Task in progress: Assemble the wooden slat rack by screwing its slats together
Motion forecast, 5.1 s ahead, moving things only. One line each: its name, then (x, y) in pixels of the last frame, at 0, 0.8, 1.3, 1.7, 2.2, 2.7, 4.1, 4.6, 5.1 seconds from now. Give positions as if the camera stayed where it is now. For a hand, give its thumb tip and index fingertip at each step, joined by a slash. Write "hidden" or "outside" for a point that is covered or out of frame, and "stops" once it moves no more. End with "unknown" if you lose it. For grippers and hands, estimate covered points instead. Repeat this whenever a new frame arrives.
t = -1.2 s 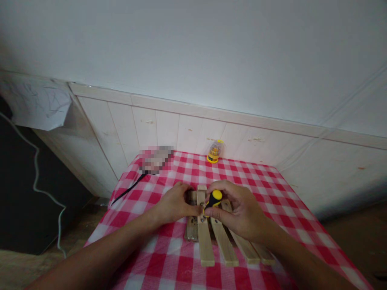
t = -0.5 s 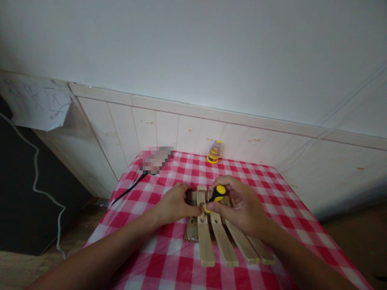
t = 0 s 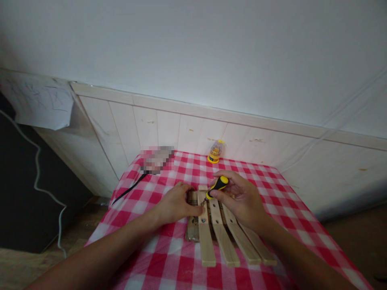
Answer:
yellow and black screwdriver: (218, 186) (217, 187) (218, 194) (218, 197) (216, 205) (217, 201) (216, 187) (215, 189) (214, 190)
right hand: (212, 191)/(212, 178) (206, 192)/(211, 179) (212, 196)/(207, 185) (210, 204)/(206, 188) (207, 213)/(198, 198) (202, 210)/(205, 198) (207, 193)/(210, 180) (207, 194)/(207, 179) (213, 193)/(206, 178)

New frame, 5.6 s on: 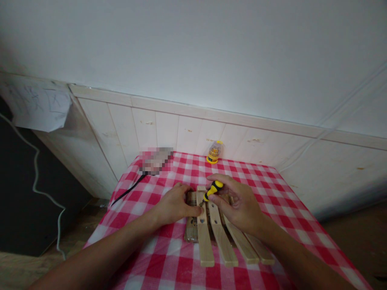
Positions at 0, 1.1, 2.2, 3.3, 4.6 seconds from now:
yellow and black screwdriver: (212, 190) (212, 205) (213, 205) (213, 189) (213, 204)
right hand: (212, 194)/(206, 180) (213, 211)/(197, 196) (205, 214)/(204, 201) (208, 194)/(207, 180) (206, 212)/(198, 198)

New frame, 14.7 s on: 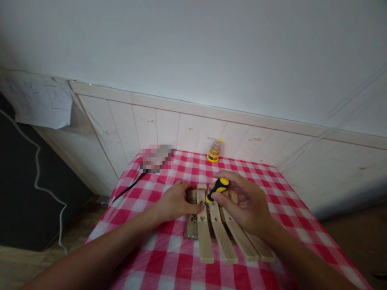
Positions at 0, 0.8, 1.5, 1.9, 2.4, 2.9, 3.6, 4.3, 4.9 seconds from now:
yellow and black screwdriver: (218, 188) (211, 202) (213, 201) (214, 202) (212, 198) (213, 198) (216, 205) stops
right hand: (213, 192)/(211, 179) (210, 205)/(199, 193) (204, 207)/(206, 198) (204, 208)/(207, 199) (204, 203)/(206, 194) (206, 203)/(207, 194) (206, 210)/(213, 199) (213, 206)/(205, 192) (212, 206)/(209, 192)

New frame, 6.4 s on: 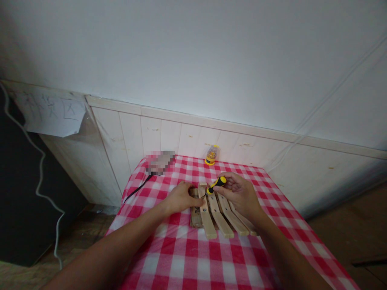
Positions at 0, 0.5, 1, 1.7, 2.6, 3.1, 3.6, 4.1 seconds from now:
yellow and black screwdriver: (216, 184) (217, 184) (215, 184) (216, 185) (217, 197) stops
right hand: (213, 187)/(217, 180) (213, 185)/(217, 176) (215, 187)/(213, 175) (211, 186)/(217, 178) (215, 200)/(211, 187) (212, 200)/(214, 190) (211, 198)/(216, 189) (213, 201)/(213, 191)

